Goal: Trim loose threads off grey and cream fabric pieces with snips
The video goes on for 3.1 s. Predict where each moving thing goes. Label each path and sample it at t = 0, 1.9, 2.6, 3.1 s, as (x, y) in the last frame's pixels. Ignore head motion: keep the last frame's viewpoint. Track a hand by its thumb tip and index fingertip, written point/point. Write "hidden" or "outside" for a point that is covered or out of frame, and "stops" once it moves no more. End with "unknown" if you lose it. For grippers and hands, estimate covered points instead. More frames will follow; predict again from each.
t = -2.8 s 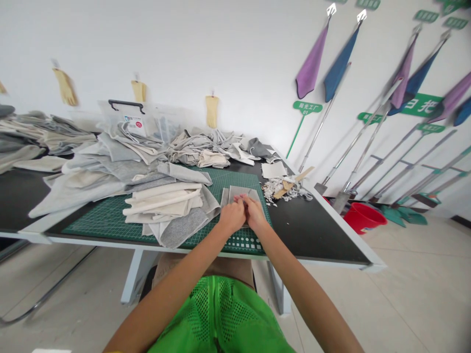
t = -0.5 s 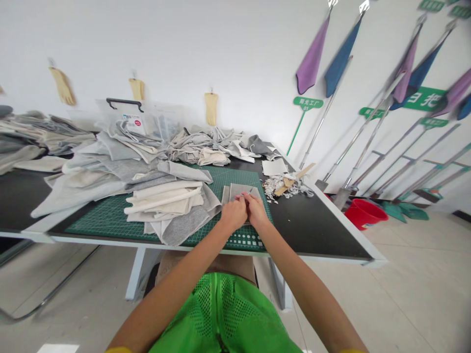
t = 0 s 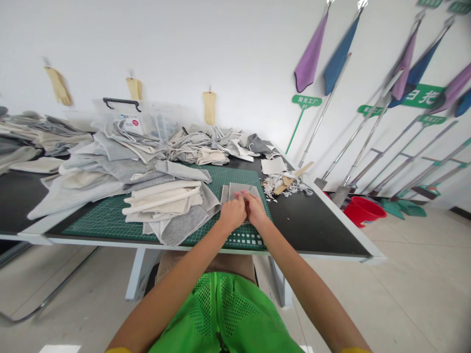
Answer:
folded grey fabric piece: (241, 193) (243, 203) (184, 116) (162, 171)
left hand: (242, 204)/(241, 200) (231, 235)/(231, 236) (230, 238)/(227, 238) (229, 238)/(226, 239)
right hand: (243, 192)/(242, 192) (244, 201)/(252, 192) (201, 112)/(200, 110) (211, 154)/(214, 147)

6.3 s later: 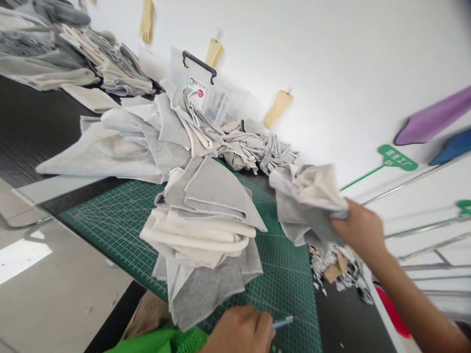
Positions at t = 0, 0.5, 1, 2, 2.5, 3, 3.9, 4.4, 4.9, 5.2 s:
blue thread snips: (283, 322) (285, 331) (253, 335) (226, 315) (234, 328) (240, 339) (241, 339) (241, 343) outside (235, 352)
cream fabric piece: (320, 188) (281, 248) (286, 229) (416, 210) (446, 280) (395, 314) outside outside (267, 308) (266, 228)
bunch of light grey fabric: (302, 214) (294, 227) (290, 270) (344, 320) outside outside outside outside (305, 289) (284, 215)
left hand: (266, 334)/(265, 335) (274, 346)/(270, 347) outside outside/(224, 352) outside outside outside outside outside outside
right hand: (336, 217)/(331, 204) (302, 293)/(299, 264) (312, 264)/(303, 250) outside/(433, 243) outside unknown

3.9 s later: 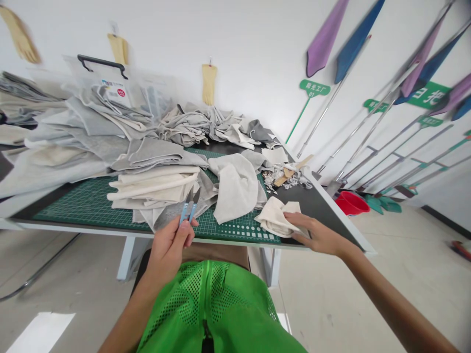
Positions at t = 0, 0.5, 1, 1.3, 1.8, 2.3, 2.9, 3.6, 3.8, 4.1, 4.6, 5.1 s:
blue thread snips: (189, 207) (188, 207) (185, 210) (180, 207) (187, 212) (227, 193) (232, 193) (233, 197) stops
cream fabric piece: (279, 217) (281, 217) (233, 215) (222, 173) (234, 199) (248, 199) stops
bunch of light grey fabric: (238, 184) (238, 184) (233, 178) (225, 154) stops
left hand: (188, 222)/(195, 225) (187, 223)/(195, 224) (183, 223)/(194, 225) (176, 220)/(187, 223) (181, 225)/(192, 228) (223, 203)/(226, 212) (231, 199)/(232, 199) (234, 200)/(235, 199) stops
right hand: (294, 235)/(282, 218) (299, 229)/(285, 219) (250, 219)/(231, 210) (229, 179)/(222, 174) (250, 212)/(234, 200) (250, 197)/(249, 187) (233, 188)/(232, 189) (237, 190)/(235, 189) (237, 190)/(235, 189) (238, 190)/(235, 190) stops

